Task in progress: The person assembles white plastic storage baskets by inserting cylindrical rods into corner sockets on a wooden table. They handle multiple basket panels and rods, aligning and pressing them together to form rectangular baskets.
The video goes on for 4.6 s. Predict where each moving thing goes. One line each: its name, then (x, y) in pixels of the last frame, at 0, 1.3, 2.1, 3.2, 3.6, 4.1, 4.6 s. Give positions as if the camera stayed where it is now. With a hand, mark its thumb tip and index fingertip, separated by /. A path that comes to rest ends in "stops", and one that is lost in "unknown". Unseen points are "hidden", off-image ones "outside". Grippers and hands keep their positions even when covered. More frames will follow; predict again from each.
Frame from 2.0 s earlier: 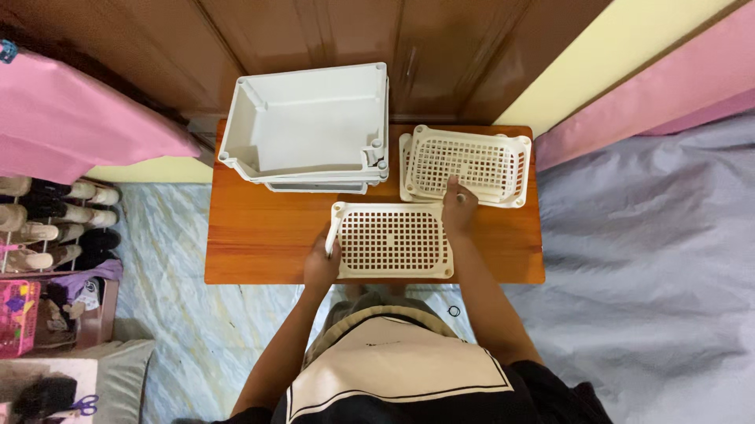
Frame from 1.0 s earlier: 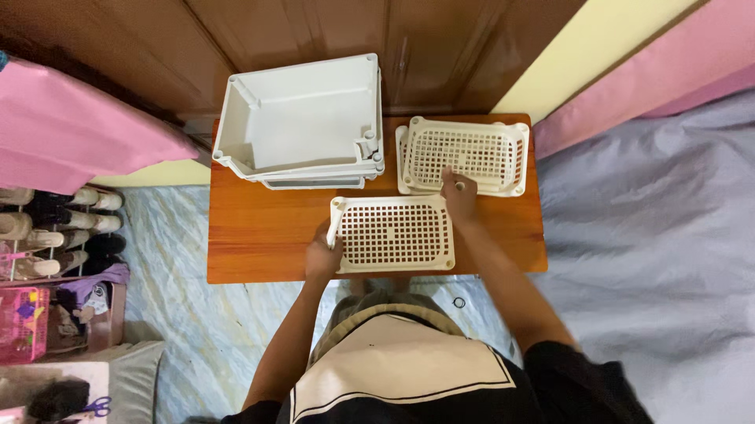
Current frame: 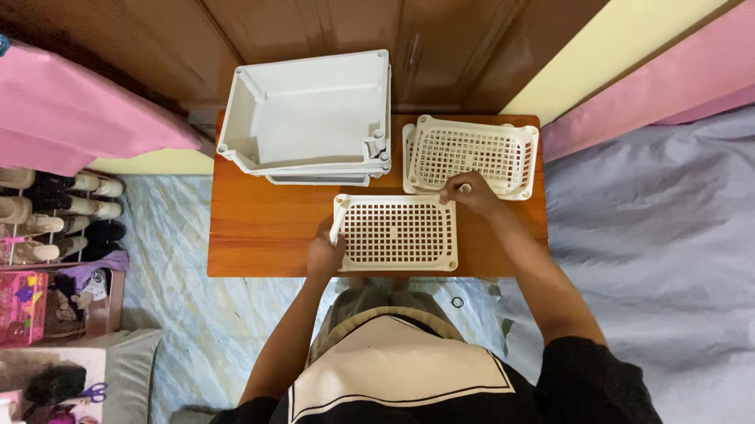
white plastic rod: (337, 224) (339, 224) (328, 219) (335, 200) (337, 199) (340, 197) (341, 192)
left hand: (343, 235)/(337, 235) (345, 234)/(340, 232) (329, 227)/(334, 226) (336, 203)/(330, 199) (341, 195)/(336, 190) (348, 186)/(344, 186) (357, 171)/(355, 184)
right hand: (441, 192)/(447, 201) (456, 174)/(457, 202) (453, 192)/(453, 189) (456, 190)/(456, 204) (456, 187)/(458, 205) (452, 181)/(455, 204) (455, 180)/(452, 201)

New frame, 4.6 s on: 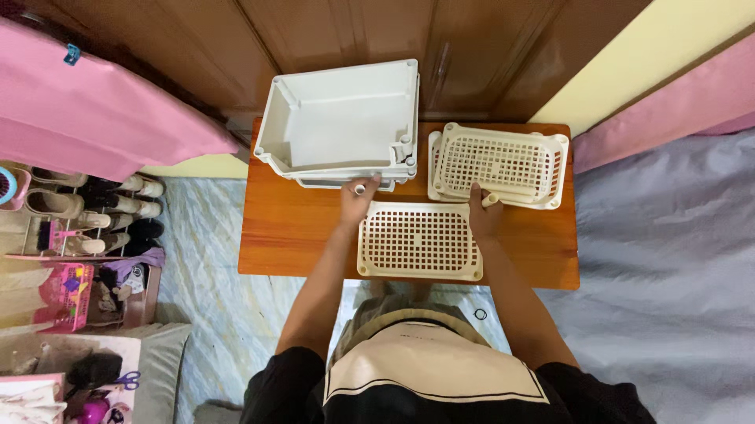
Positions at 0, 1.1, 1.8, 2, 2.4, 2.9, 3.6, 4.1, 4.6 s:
left hand: (378, 176)/(377, 188) (365, 183)/(368, 185) (372, 184)/(371, 195) (367, 183)/(371, 190) (373, 178)/(368, 197) (362, 182)/(370, 191) (369, 183)/(370, 190) (374, 184)/(371, 201) (375, 189)/(373, 194)

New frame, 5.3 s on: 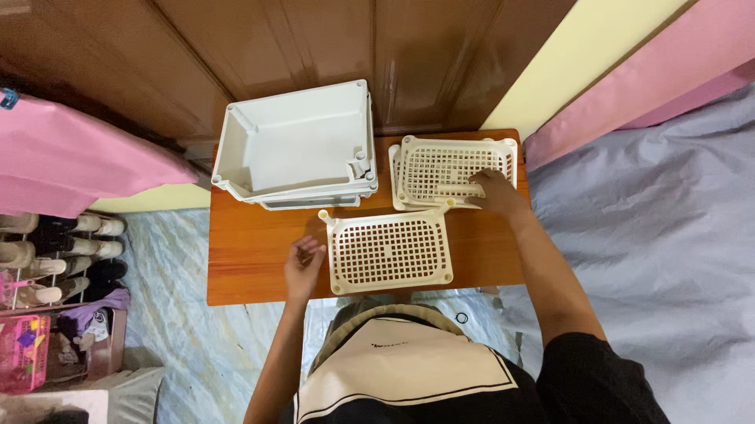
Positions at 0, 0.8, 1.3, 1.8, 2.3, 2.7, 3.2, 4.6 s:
white plastic rod: (461, 187) (459, 182) (476, 152) (414, 231) (394, 254) (386, 258) (355, 226) (320, 245)
white plastic rod: (464, 193) (457, 190) (486, 152) (430, 230) (414, 249) (418, 240) (439, 246) (475, 229)
left hand: (323, 248)/(311, 237) (317, 262)/(311, 255) (318, 260)/(315, 254) (363, 241)/(363, 231) (377, 255)/(392, 242) (376, 250)/(388, 239) (363, 236)/(366, 221) (340, 239)/(331, 254)
right hand: (465, 200)/(467, 178) (460, 198)/(465, 177) (475, 161)/(472, 163) (428, 236)/(417, 235) (411, 254)/(404, 258) (420, 246)/(412, 230) (473, 225)/(428, 221) (462, 217)/(467, 229)

